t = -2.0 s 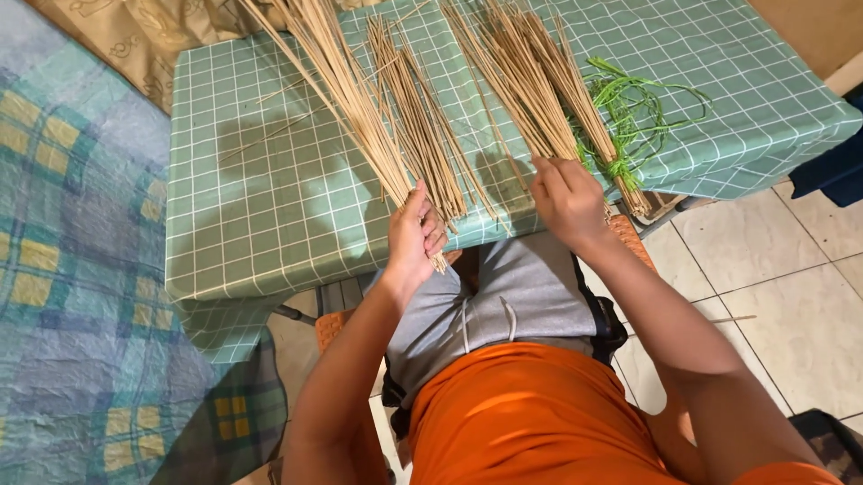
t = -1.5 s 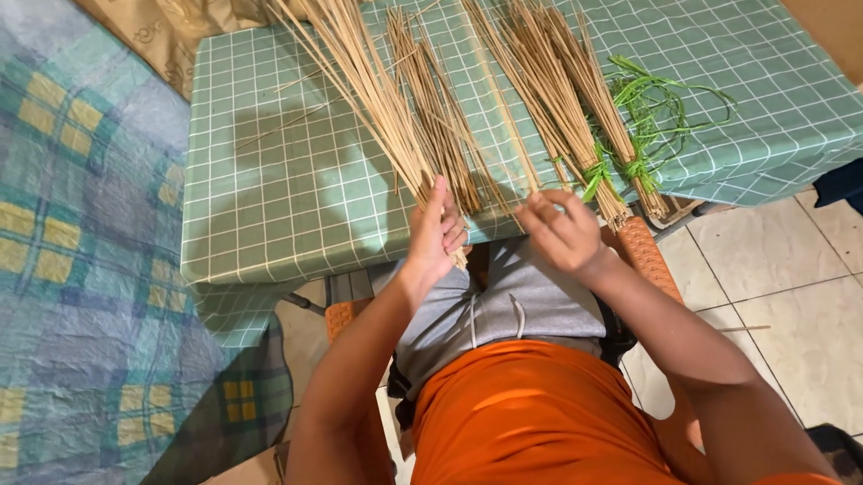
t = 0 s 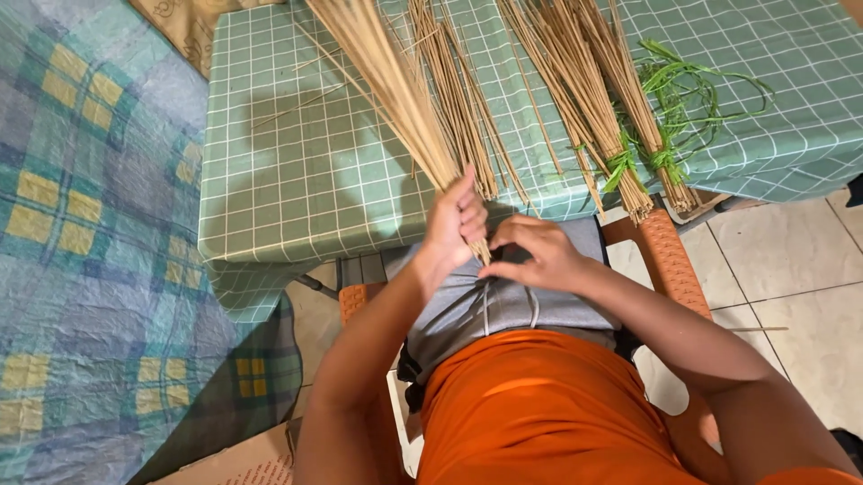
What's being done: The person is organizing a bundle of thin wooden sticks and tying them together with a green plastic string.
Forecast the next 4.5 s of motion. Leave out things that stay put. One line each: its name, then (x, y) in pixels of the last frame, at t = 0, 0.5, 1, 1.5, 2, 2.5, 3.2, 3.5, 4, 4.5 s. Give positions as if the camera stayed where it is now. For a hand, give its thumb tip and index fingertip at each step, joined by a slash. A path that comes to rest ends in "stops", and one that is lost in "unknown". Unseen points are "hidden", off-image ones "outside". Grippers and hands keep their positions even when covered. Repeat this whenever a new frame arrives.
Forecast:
large untied bundle of wooden sticks: (402, 101) (401, 97) (386, 95) (388, 96) (395, 93) (443, 102) (406, 105) (432, 105) (404, 105) (403, 96)
single thin wooden stick: hidden hidden hidden (560, 85) (516, 102) (459, 129) hidden hidden hidden hidden
single thin wooden stick: hidden hidden hidden hidden hidden hidden (524, 85) (524, 85) (524, 85) (546, 82)
left hand: (466, 163)/(460, 203) (477, 171)/(467, 209) (459, 165)/(449, 200) (458, 166)/(450, 200) (449, 161)/(463, 197) (482, 174)/(505, 195) (452, 164)/(464, 204) (482, 174)/(476, 216) (469, 170)/(460, 207) (470, 170)/(461, 205)
right hand: (485, 269)/(495, 250) (486, 258)/(498, 239) (582, 224)/(588, 190) (584, 162)/(584, 166) (544, 229)/(536, 223) (492, 277)/(496, 282) (488, 276)/(480, 258) (488, 270)/(494, 234) (553, 178)/(567, 155) (580, 171)/(573, 149)

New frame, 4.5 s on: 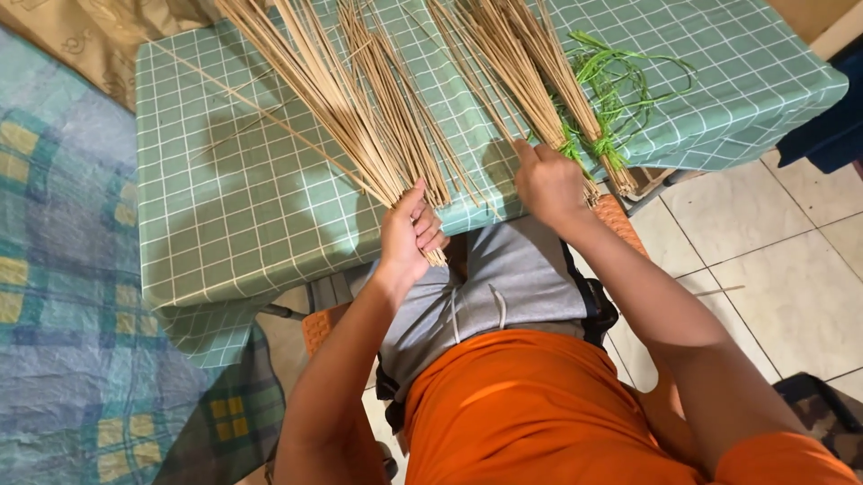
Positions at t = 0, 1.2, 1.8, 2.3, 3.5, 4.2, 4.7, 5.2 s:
large untied bundle of wooden sticks: (337, 115) (335, 131) (325, 129) (342, 124) (215, 254) (302, 147) (349, 75) (260, 97)
single thin wooden stick: (477, 86) (353, 158) hidden hidden hidden hidden hidden hidden
single thin wooden stick: hidden (464, 128) (464, 128) (464, 128) (464, 128) (484, 109) (436, 37) hidden
left hand: (417, 180)/(414, 216) (414, 183)/(444, 190) (399, 178)/(420, 206) (420, 184)/(418, 223) (371, 340)/(372, 375) (401, 269)/(382, 292) (423, 166)/(438, 185) (390, 148)/(405, 184)
right hand: (528, 166)/(518, 146) (467, 264)/(469, 263) (452, 281)/(443, 266) (447, 270)/(447, 249) (558, 299)/(521, 267) (542, 262)/(534, 228) (500, 193)/(496, 156) (435, 217)/(439, 202)

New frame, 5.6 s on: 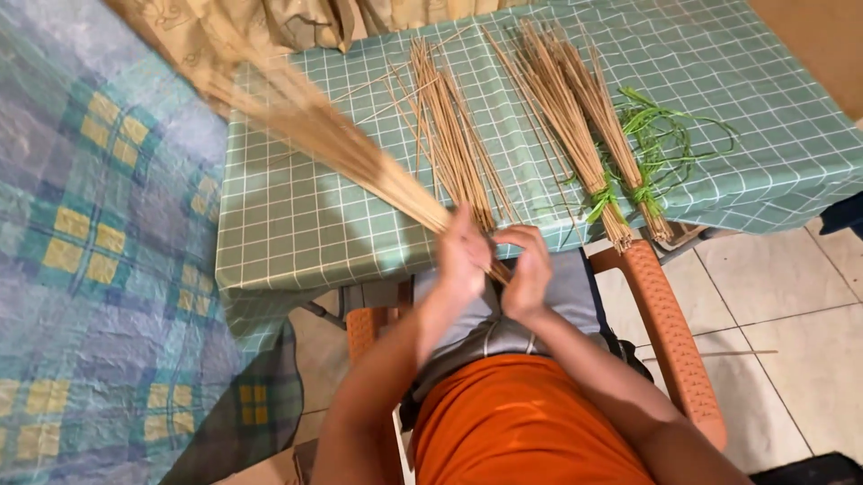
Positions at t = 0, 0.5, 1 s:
large untied bundle of wooden sticks: (351, 155) (449, 123) (436, 117)
left hand: (462, 194)/(463, 233) (496, 206)/(477, 240) (486, 214)/(470, 238)
right hand: (531, 254)/(495, 240) (529, 213)/(557, 177) (675, 162)/(664, 126)

